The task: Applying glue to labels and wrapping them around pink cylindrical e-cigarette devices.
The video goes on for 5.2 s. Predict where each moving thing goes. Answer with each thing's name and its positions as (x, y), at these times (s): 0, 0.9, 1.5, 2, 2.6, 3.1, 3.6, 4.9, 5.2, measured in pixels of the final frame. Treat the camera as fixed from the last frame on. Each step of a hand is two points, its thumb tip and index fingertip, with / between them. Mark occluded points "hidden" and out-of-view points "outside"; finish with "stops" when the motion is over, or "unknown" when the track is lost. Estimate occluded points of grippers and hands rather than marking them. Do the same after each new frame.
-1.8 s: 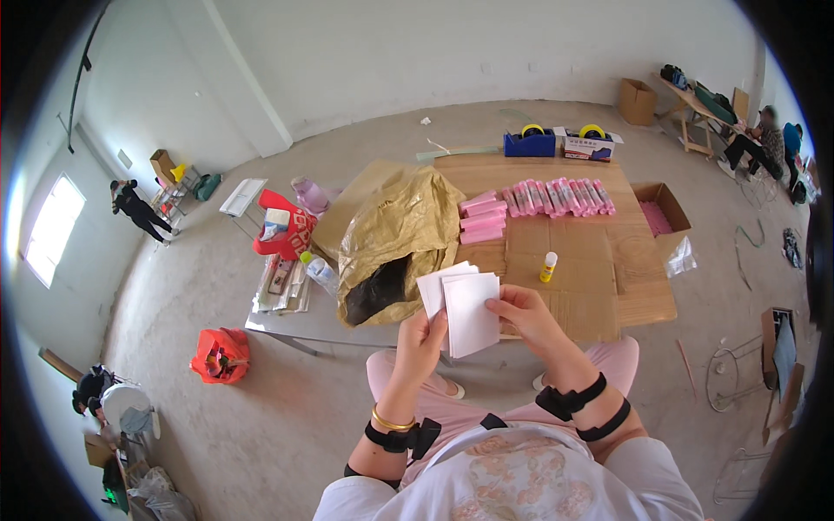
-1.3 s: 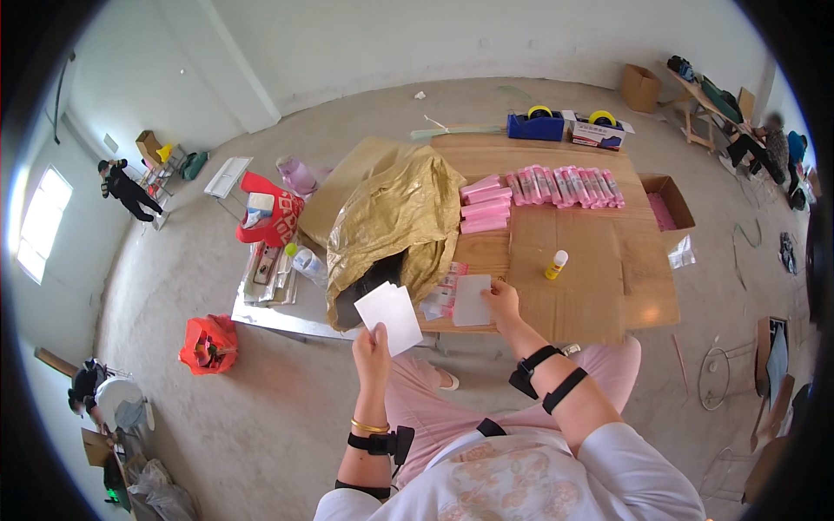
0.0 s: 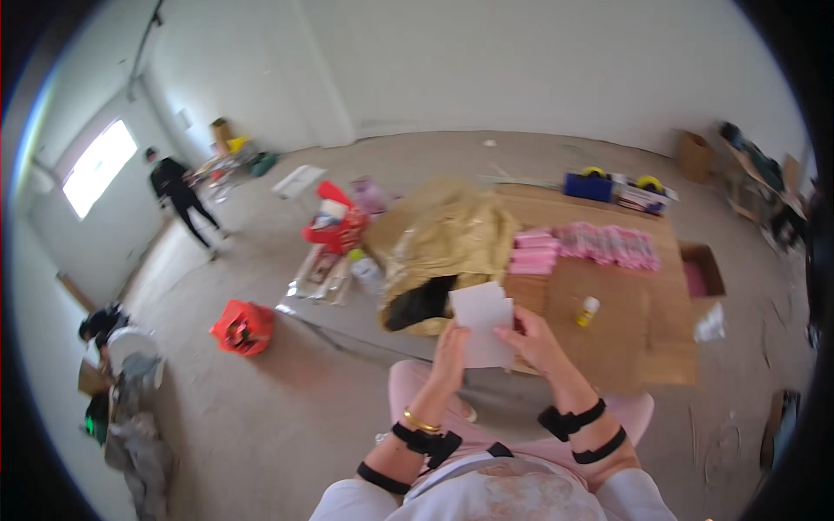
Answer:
stack of white paper labels: (483, 324) (571, 346) (592, 348) (601, 374) (584, 362) (573, 355) stops
left hand: (472, 328)/(479, 325) (567, 353)/(571, 334) (584, 356)/(587, 336) (587, 379)/(594, 351) (575, 375)/(582, 341) (567, 368)/(569, 338) (563, 366)/(567, 342) (567, 361)/(570, 342) (570, 362)/(572, 341)
right hand: (502, 329)/(503, 321) (596, 333)/(590, 331) (617, 339)/(613, 332) (642, 353)/(650, 346) (616, 335)/(618, 331) (614, 343)/(617, 335) (599, 341)/(603, 336) (596, 348)/(599, 343) (598, 348)/(600, 347)

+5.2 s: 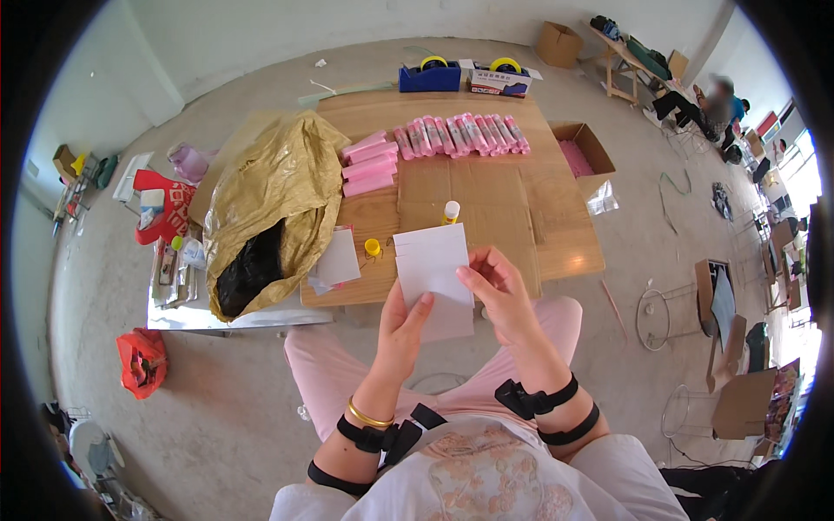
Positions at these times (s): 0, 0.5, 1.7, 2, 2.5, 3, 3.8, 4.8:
stack of white paper labels: (434, 281) (440, 295) (512, 283) (512, 296) (521, 271) (515, 285) stops
yellow and white glue stick: (451, 214) (451, 214) (451, 214) (451, 214) (458, 209) (553, 245) (552, 247) (569, 259)
left hand: (430, 296)/(426, 266) (432, 304)/(433, 290) (493, 321)/(504, 290) (499, 322)/(507, 290) (505, 318)/(508, 294) (502, 323)/(508, 292) stops
right hand: (461, 269)/(465, 266) (457, 303)/(459, 302) (530, 286)/(538, 282) (483, 245)/(487, 224) (458, 237)/(462, 222) (536, 268)/(545, 269) (535, 267)/(545, 270) (572, 281)/(575, 275)

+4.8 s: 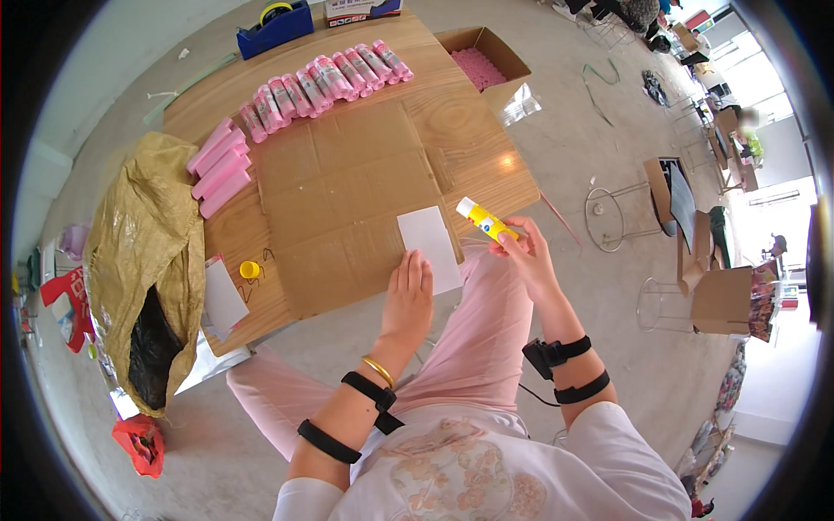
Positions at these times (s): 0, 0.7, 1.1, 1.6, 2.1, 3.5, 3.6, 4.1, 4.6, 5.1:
yellow and white glue stick: (487, 221) (477, 233) (477, 230) (453, 230) (425, 231) (429, 224) (423, 224) (417, 219) (449, 207) (417, 211)
right hand: (500, 234)/(503, 223) (493, 224)/(488, 218) (503, 214)/(497, 224) (444, 227)/(448, 224) (414, 235)/(423, 227) (424, 225)/(431, 219) (415, 227)/(423, 220) (410, 222)/(421, 217) (437, 210)/(446, 206) (407, 216)/(418, 211)

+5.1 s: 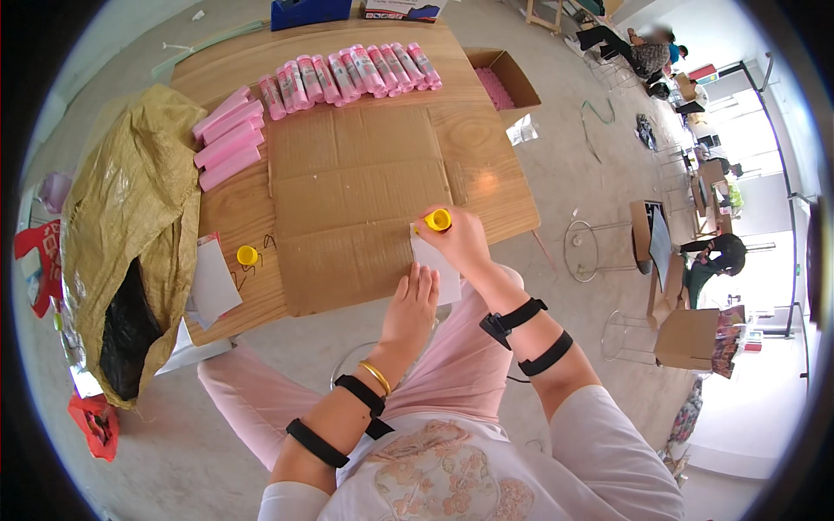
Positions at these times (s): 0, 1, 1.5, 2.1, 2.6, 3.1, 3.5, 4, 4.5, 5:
stack of white paper labels: (435, 262) (438, 259) (444, 249) (437, 248) (411, 254) (418, 254) (431, 255) stops
yellow and white glue stick: (435, 221) (434, 210) (477, 198) (481, 225) (468, 248) (497, 271) (505, 259) (440, 245) (434, 248) (473, 236)
left hand: (427, 302)/(433, 272) (426, 299)/(433, 271) (441, 287)/(440, 263) (432, 288)/(433, 261) (398, 300)/(406, 265) (399, 297)/(409, 261) (424, 298)/(429, 267) stops
right hand: (421, 224)/(431, 221) (420, 213)/(431, 210) (472, 193)/(480, 188) (483, 213)/(484, 220) (468, 239)/(463, 252) (507, 256)/(487, 265) (504, 256)/(495, 256) (430, 253)/(436, 240) (428, 255)/(432, 241) (459, 242)/(464, 232)

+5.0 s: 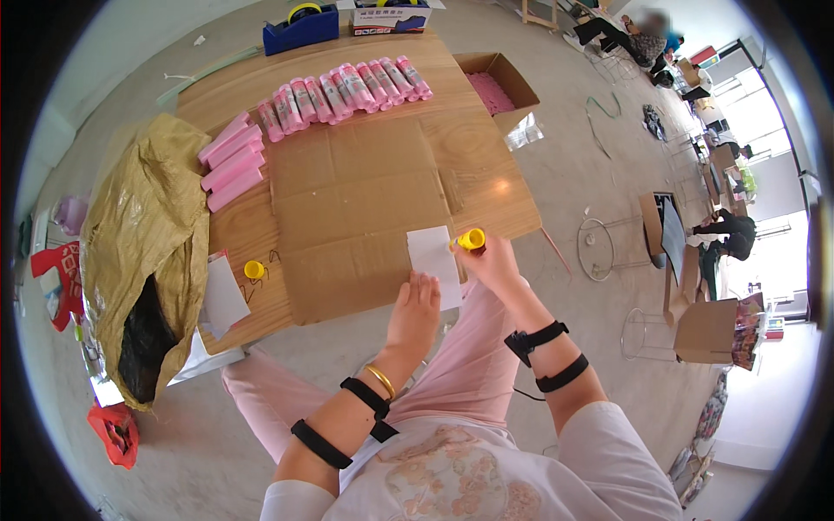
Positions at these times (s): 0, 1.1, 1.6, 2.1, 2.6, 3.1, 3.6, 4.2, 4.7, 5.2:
yellow and white glue stick: (469, 241) (433, 217) (423, 231) (452, 233) (471, 252) (479, 263) (453, 250) (445, 236) (428, 245) (440, 242)
right hand: (455, 248)/(461, 238) (418, 230)/(429, 225) (416, 241)/(424, 234) (437, 240)/(441, 232) (459, 238)/(463, 240) (472, 240)/(464, 235) (438, 262)/(433, 246) (431, 251)/(426, 238) (426, 255)/(425, 242) (432, 254)/(434, 240)

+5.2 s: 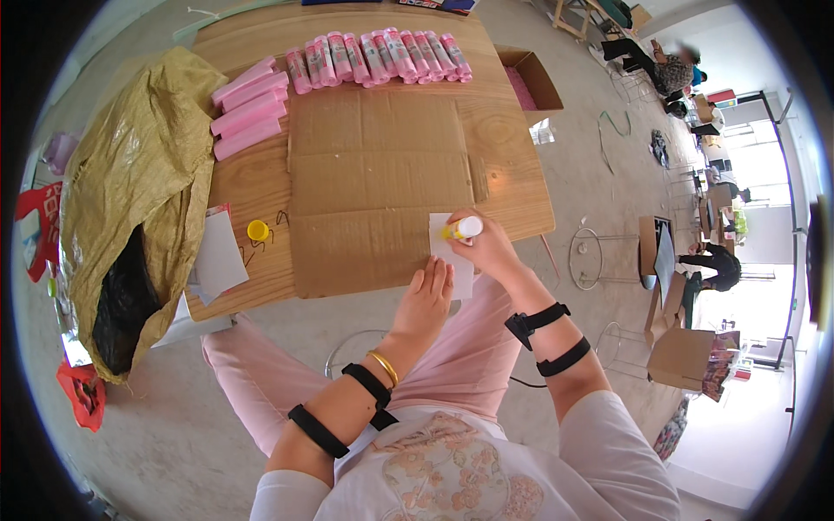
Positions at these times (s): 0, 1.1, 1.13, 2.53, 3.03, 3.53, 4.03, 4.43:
stack of white paper labels: (451, 255) (448, 253) (449, 252) (487, 260) (487, 260) (465, 257) stops
yellow and white glue stick: (461, 229) (481, 244) (486, 242) (555, 283) (534, 276) (531, 279) (509, 275) (493, 253)
left hand: (441, 296)/(448, 266) (435, 298)/(445, 267) (435, 298)/(445, 267) (517, 318)/(532, 302) (437, 277)/(451, 259) (426, 262)/(453, 244) (427, 258)/(452, 242) (420, 261)/(443, 243)
right hand: (452, 241)/(455, 226) (469, 250)/(478, 238) (471, 251)/(479, 239) (550, 284)/(525, 273) (534, 271)/(521, 271) (532, 273)/(521, 273) (506, 268)/(494, 270) (490, 243)/(476, 245)

